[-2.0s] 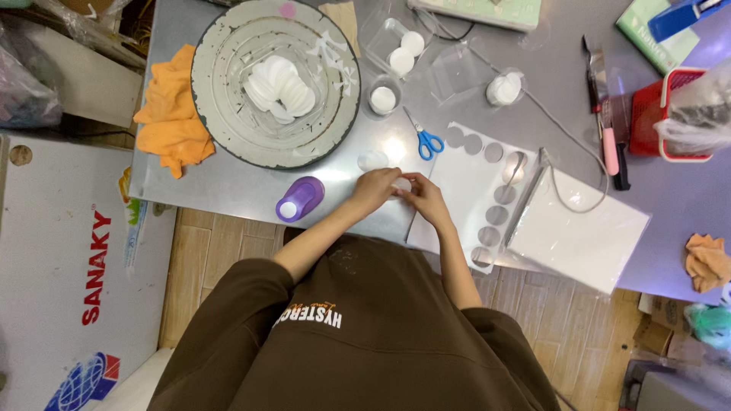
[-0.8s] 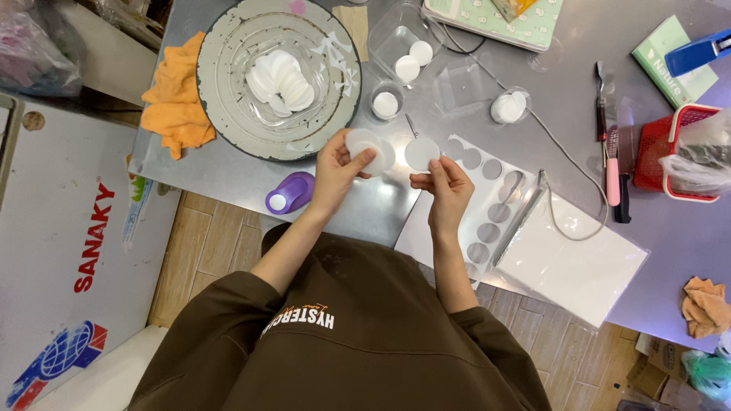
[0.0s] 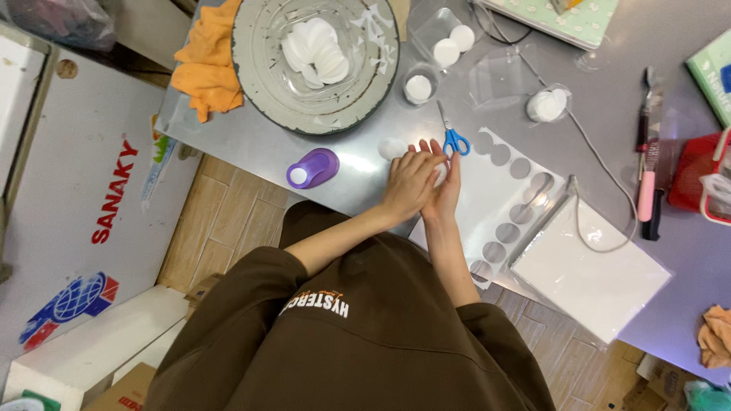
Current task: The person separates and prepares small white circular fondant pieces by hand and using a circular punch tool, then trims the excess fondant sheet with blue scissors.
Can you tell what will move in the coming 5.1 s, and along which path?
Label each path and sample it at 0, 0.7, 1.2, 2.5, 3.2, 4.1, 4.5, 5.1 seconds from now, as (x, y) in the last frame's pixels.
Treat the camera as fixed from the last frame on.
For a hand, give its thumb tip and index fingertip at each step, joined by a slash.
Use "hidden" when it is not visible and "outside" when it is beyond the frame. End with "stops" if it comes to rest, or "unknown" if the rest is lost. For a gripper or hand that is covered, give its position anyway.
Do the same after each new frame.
white sheet with punched round holes: (489, 205) (489, 205) (489, 205) (489, 205) (481, 194) (488, 205) (491, 208) (546, 186)
stack of white fondant discs: (439, 174) (420, 162) (429, 174) (454, 14) (491, 38) stops
thin white fondant discs: (392, 150) (391, 159) (378, 135) hidden hidden hidden hidden hidden
left hand: (435, 175)/(442, 160) (391, 172)/(386, 148) (390, 143)/(382, 123) (433, 20)/(446, 6) (444, 105)/(452, 90) (426, 220)/(436, 215) (432, 218)/(438, 214) (456, 102)/(478, 96)
right hand: (458, 155)/(432, 143) (407, 161)/(402, 161) (436, 163)/(423, 158) (468, 165)/(460, 155) (514, 226)/(515, 221) (460, 253)/(472, 237) (445, 250)/(454, 245) (478, 262)/(494, 249)

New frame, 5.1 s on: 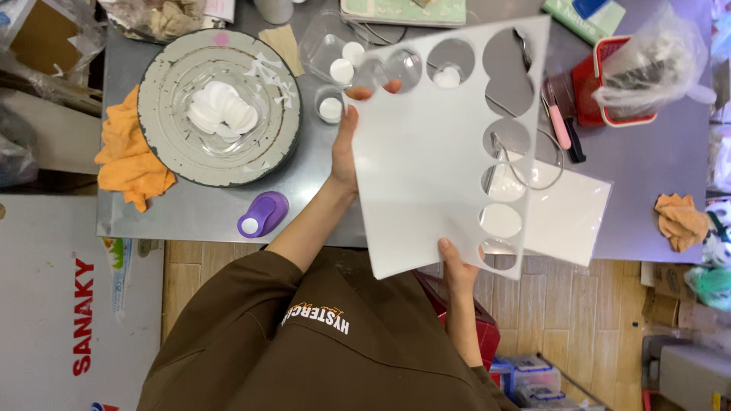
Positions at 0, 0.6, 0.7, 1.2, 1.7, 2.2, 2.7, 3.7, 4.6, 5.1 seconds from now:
white sheet with punched round holes: (441, 154) (427, 127) (418, 121) (420, 155) (418, 170) (404, 203) (392, 189) (389, 180) (384, 227) (371, 204)
left hand: (353, 111)/(370, 100) (353, 119)/(374, 108) (355, 130)/(368, 115) (347, 153)/(362, 143) (357, 166)/(365, 164) (336, 151)/(353, 132) (361, 154)/(370, 139) (291, 274)/(293, 277) (352, 204)/(355, 198) (343, 190)/(331, 197)
right hand: (445, 243)/(456, 227) (438, 215)/(447, 200) (433, 223)/(440, 204) (470, 229)/(466, 204) (443, 203)/(433, 205) (411, 210)/(414, 208) (411, 229)/(409, 205) (411, 196)/(418, 206) (416, 226)/(419, 229) (406, 210)/(407, 217)

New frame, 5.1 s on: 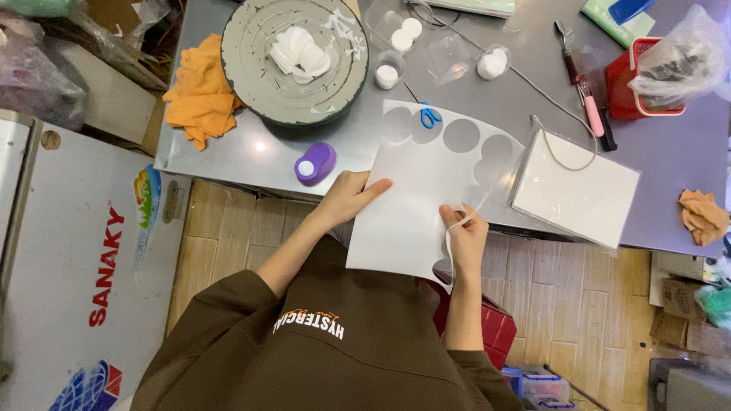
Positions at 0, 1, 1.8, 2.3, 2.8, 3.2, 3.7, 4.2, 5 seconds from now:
white sheet with punched round holes: (425, 192) (410, 195) (393, 203) (393, 204) (396, 187) (395, 186) (393, 189) (392, 190) (396, 175)
purple circle punch: (314, 163) (357, 174) stops
left hand: (386, 185)/(372, 193) (360, 142)/(354, 148) (356, 145)/(345, 146) (342, 155)/(344, 157) (358, 138)/(349, 140) (355, 136)/(347, 139) (353, 142)/(346, 147) (353, 142)/(347, 148) (359, 146)/(348, 141)
right hand: (444, 210)/(443, 217) (431, 199)/(433, 206) (410, 206)/(413, 213) (410, 204)/(411, 210) (412, 185)/(413, 189) (412, 186)/(413, 192) (408, 187)/(412, 197) (409, 192)/(413, 199) (415, 180)/(412, 178)

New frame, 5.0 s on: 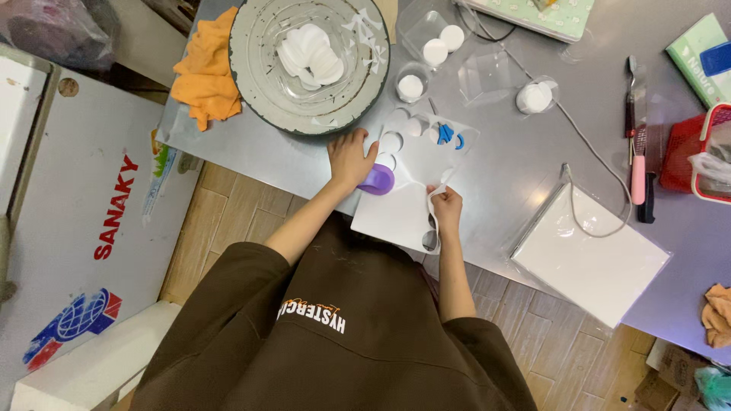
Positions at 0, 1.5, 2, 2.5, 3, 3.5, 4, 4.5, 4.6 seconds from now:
white sheet with punched round holes: (411, 180) (412, 163) (415, 153) (410, 160) (408, 162) (414, 160) (528, 158) (559, 243) (543, 215)
left hand: (376, 144)/(365, 135) (375, 141)/(368, 137) (371, 136)/(365, 130) (367, 141)/(361, 136) (370, 146)/(361, 141) (371, 148)/(365, 145) (433, 190)/(423, 165) (446, 184)/(446, 176) (441, 180)/(442, 174)
right hand: (430, 191)/(429, 187) (432, 175)/(430, 176) (436, 160)/(436, 168) (431, 165)/(430, 170) (430, 165)/(429, 172) (436, 169)/(436, 175) (524, 180)/(519, 183) (528, 232)/(517, 227) (519, 229)/(503, 226)

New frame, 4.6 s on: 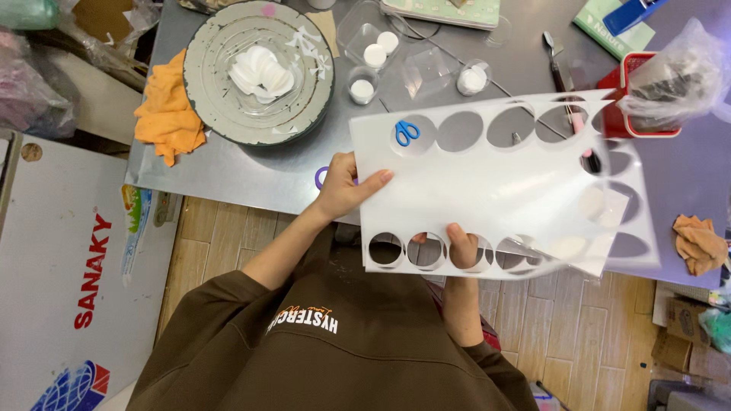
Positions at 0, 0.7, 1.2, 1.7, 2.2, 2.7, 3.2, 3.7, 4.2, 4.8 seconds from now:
white sheet with punched round holes: (485, 188) (481, 206) (474, 202) (434, 193) (443, 187) (434, 193) (430, 197) (410, 203) (407, 200) (430, 172)
purple circle punch: (327, 178) (327, 178) (327, 178) (327, 178) (345, 175) (345, 173) (344, 177) (348, 179) (347, 179) (334, 166)
left hand: (389, 175)/(390, 171) (373, 153)/(406, 150) (328, 129)/(381, 129) (343, 138)/(381, 127) (347, 146)/(340, 147) (338, 141)/(338, 145) (333, 148)/(339, 143) (335, 150)/(335, 150) (333, 153)/(337, 152) (328, 137)/(324, 141)
right hand: (470, 207)/(457, 208) (421, 233)/(407, 247) (434, 237)/(424, 235) (416, 215)/(410, 201) (414, 198)/(406, 213) (407, 202)/(401, 206) (396, 208)/(390, 227) (382, 215)/(376, 221) (380, 206)/(376, 225) (405, 181)/(398, 193)

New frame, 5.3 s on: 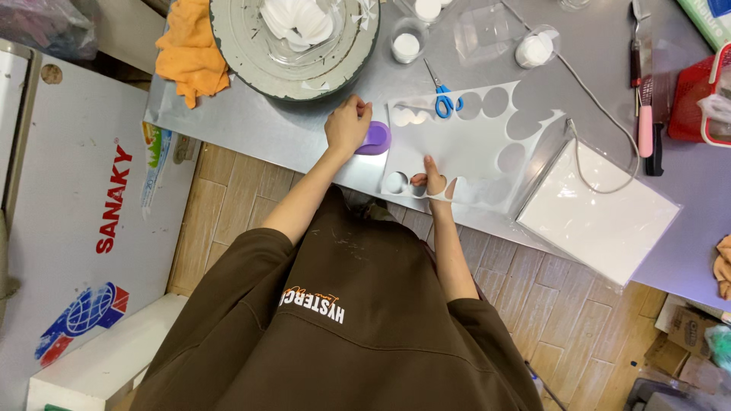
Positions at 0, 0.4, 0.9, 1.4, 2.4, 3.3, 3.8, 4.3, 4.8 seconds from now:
white sheet with punched round holes: (461, 148) (447, 149) (428, 155) (430, 157) (443, 146) (488, 136) (483, 136) (494, 138) (491, 131)
purple circle punch: (368, 138) (366, 141) (370, 147) (371, 150) (380, 148) (369, 140) (353, 134) (371, 128) (366, 116)
left hand: (369, 106)/(361, 111) (368, 108)/(359, 112) (371, 108)/(353, 109) (365, 115)/(357, 110) (388, 111)/(372, 101) (372, 109)/(366, 100) (444, 164)/(455, 157) (378, 142)/(379, 109) (372, 106)/(359, 88)
right hand: (428, 157)/(420, 162) (414, 157)/(404, 176) (399, 162)/(391, 174) (404, 165)/(395, 182) (416, 157)/(422, 156) (458, 150)/(464, 158) (497, 172)/(499, 169) (485, 179)/(484, 172) (459, 172)/(454, 167)

